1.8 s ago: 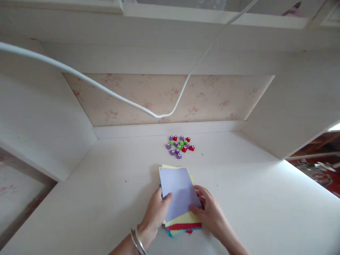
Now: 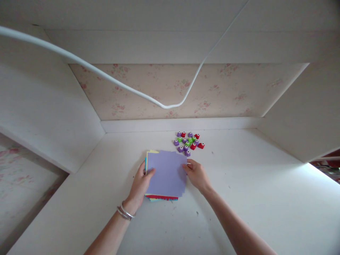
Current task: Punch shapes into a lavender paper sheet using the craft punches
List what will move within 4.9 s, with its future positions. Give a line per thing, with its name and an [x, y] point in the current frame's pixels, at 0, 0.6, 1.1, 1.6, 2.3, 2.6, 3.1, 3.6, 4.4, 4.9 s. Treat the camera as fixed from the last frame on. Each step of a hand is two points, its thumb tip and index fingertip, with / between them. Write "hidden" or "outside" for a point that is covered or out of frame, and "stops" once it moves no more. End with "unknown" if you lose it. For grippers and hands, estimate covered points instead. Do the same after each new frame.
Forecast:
stack of colored paper: [162, 176] [159, 171] [154, 172] stops
lavender paper sheet: [169, 174] [196, 168] [187, 185] [184, 188] [182, 187] [182, 189] [182, 189] [185, 187] stops
purple craft punch: [187, 152] [187, 152] [187, 152] [187, 152] [190, 155] [198, 169] [206, 182] stops
left hand: [156, 169]/[153, 161] [148, 168]/[147, 154] [161, 179]/[162, 166] [194, 212]/[193, 198] [189, 211]/[190, 210] [189, 213]/[191, 212] [193, 212]/[195, 207] [193, 210]/[197, 203] stops
right hand: [181, 165]/[181, 164] [207, 164]/[206, 163] [197, 174]/[195, 173] [196, 169]/[195, 169] [191, 156]/[188, 154] [199, 170]/[197, 165] [209, 185]/[204, 178] stops

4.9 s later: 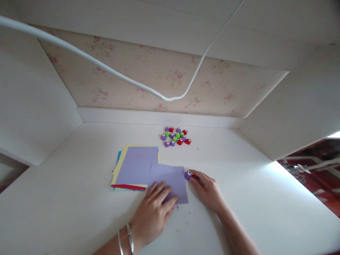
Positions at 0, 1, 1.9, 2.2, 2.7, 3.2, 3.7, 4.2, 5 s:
lavender paper sheet: [167, 183] [167, 183] [168, 184] [168, 184] [167, 185] [171, 184] [172, 185] [174, 196] [176, 198]
left hand: [173, 205]/[179, 197] [170, 203]/[178, 193] [172, 205]/[179, 197] [173, 206]/[181, 198] [153, 182]/[150, 172] [156, 186]/[156, 176] [188, 212]/[188, 194] [193, 226]/[190, 208] [193, 227]/[191, 208]

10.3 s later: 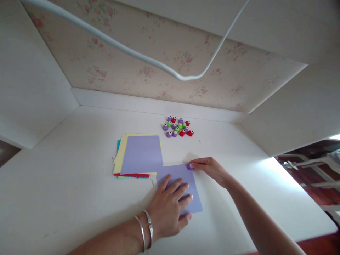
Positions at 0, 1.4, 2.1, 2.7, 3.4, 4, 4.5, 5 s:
lavender paper sheet: [178, 188] [177, 190] [179, 188] [177, 192] [176, 197] [174, 192] [174, 191] [174, 187]
purple craft punch: [190, 166] [201, 160] [203, 161] [202, 162] [202, 162] [202, 161] [221, 157] [235, 159]
left hand: [193, 217]/[194, 197] [192, 217]/[192, 200] [191, 208]/[196, 195] [170, 179]/[168, 164] [167, 179]/[166, 171] [166, 172]/[162, 169] [176, 190]/[177, 184] [179, 199]/[182, 191]
right hand: [191, 165]/[188, 165] [204, 162]/[202, 156] [206, 163]/[202, 158] [205, 163]/[201, 159] [204, 164]/[200, 159] [204, 163]/[201, 158] [221, 159]/[221, 156] [236, 160]/[238, 159]

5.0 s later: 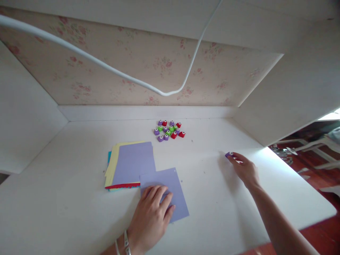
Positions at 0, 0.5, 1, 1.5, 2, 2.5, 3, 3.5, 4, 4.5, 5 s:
purple craft punch: [229, 155] [229, 157] [226, 152] [208, 146] [205, 139] [212, 144] stops
red craft punch: [182, 135] [182, 135] [182, 135] [182, 135] [182, 135] [182, 135] [184, 136] [186, 161] [185, 165] [182, 167] [182, 166]
left hand: [172, 205]/[174, 196] [172, 204]/[173, 197] [174, 206]/[175, 195] [174, 206]/[176, 193] [174, 206]/[175, 193] [173, 206]/[175, 193] [174, 207]/[175, 194] [176, 207]/[177, 195] [169, 185]/[166, 171] [169, 186]/[166, 172] [172, 186]/[170, 170]
right hand: [229, 156]/[231, 154] [228, 158]/[232, 156] [225, 154]/[227, 153] [207, 146]/[208, 146] [204, 138]/[206, 138] [208, 143]/[217, 137] [188, 140]/[179, 137] [188, 162]/[184, 159] [188, 166]/[184, 164] [184, 167]/[181, 165] [185, 166]/[182, 163]

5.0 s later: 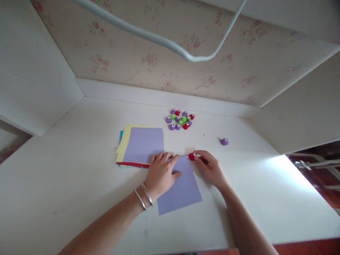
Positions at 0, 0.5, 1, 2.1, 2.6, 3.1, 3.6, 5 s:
left hand: [180, 174]/[180, 158] [181, 173]/[180, 159] [182, 172]/[180, 158] [179, 164]/[180, 159] [178, 158]/[181, 158] [179, 158]/[181, 160] [179, 157]/[181, 160] [183, 157]/[184, 159]

